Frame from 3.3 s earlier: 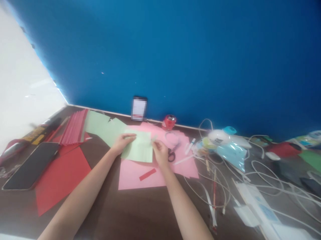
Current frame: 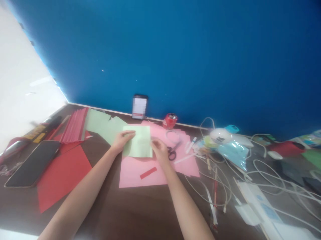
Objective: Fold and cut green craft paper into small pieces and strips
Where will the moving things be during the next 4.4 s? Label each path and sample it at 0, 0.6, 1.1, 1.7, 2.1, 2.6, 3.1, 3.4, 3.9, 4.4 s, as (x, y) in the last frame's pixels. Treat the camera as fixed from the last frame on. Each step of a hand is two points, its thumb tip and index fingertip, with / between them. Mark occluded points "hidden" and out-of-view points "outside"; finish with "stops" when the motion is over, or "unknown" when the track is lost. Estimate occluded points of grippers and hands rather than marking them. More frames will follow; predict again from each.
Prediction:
left hand: (134, 134)/(135, 132) (135, 134)/(134, 132) (135, 134)/(135, 132) (134, 134)/(134, 132) (134, 134)/(134, 132) (134, 134)/(134, 132) (133, 133)/(133, 131) (134, 133)/(134, 131) (133, 135)/(129, 124) (147, 155)/(154, 146)

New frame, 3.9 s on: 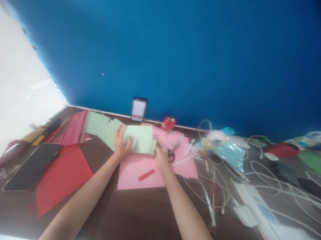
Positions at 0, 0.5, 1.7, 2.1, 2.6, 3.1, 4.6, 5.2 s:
left hand: (132, 138)/(128, 126) (146, 157)/(153, 148) (145, 153)/(150, 151) (142, 151)/(147, 150) (143, 151)/(149, 148) (142, 151)/(148, 147) (144, 153)/(147, 146) (146, 153)/(147, 150)
right hand: (154, 143)/(154, 142) (153, 146)/(152, 140) (152, 150)/(148, 146) (152, 148)/(149, 145) (153, 151)/(147, 147) (153, 152)/(147, 147) (157, 152)/(152, 142) (153, 152)/(147, 150)

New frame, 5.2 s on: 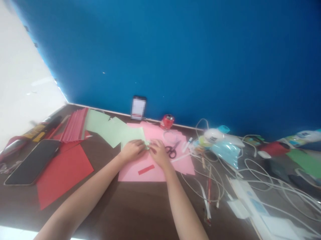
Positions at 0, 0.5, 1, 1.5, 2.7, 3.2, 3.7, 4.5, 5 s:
light green paper sheet: (133, 137) (142, 139) (141, 151) stops
left hand: (145, 150)/(146, 147) (140, 139)/(141, 139) (141, 146)/(142, 148) (144, 150)/(146, 154) (145, 148)/(146, 152) (145, 148)/(145, 153) (145, 149)/(145, 152) (144, 148)/(145, 151) (144, 148)/(142, 152)
right hand: (152, 149)/(147, 147) (165, 143)/(164, 138) (164, 143)/(157, 142) (147, 151)/(147, 150) stops

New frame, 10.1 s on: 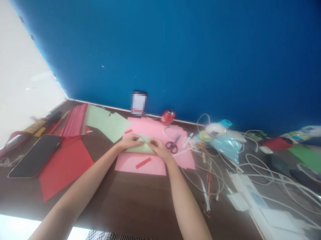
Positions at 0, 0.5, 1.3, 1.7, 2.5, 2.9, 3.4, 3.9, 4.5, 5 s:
left hand: (144, 142)/(145, 143) (144, 146)/(145, 146) (144, 144)/(144, 145) (143, 144)/(144, 145) (137, 136)/(139, 134) (137, 133)/(139, 132) (136, 133)/(135, 123) (138, 132)/(135, 127) (137, 132)/(135, 128) (139, 133)/(137, 130)
right hand: (148, 144)/(149, 145) (148, 144)/(148, 144) (158, 135)/(159, 136) (169, 135)/(165, 133) (162, 137)/(161, 135) (156, 140)/(156, 138) (155, 138)/(159, 133) (155, 137)/(152, 136) (156, 137)/(152, 136) (162, 136)/(154, 135)

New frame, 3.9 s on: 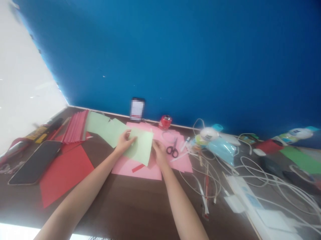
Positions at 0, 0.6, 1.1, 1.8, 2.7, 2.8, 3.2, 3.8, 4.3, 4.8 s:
light green paper sheet: (139, 146) (140, 146) (142, 147) (140, 149) (148, 129) (147, 129) (143, 128) (143, 139) (147, 134) (149, 134)
left hand: (137, 137)/(134, 132) (136, 137)/(134, 133) (137, 138)/(136, 134) (138, 140)/(138, 135) (143, 143)/(142, 136) (142, 143)/(142, 137) (139, 138)/(140, 138) (139, 136)/(142, 140) (142, 142)/(142, 143) unknown
right hand: (153, 142)/(151, 140) (154, 141)/(150, 141) (160, 140)/(152, 140) (154, 141)/(152, 143) (153, 141)/(152, 140) (152, 142)/(151, 141) (151, 141)/(150, 142) (149, 143)/(149, 147) (147, 144)/(147, 147) (148, 146)/(148, 151)

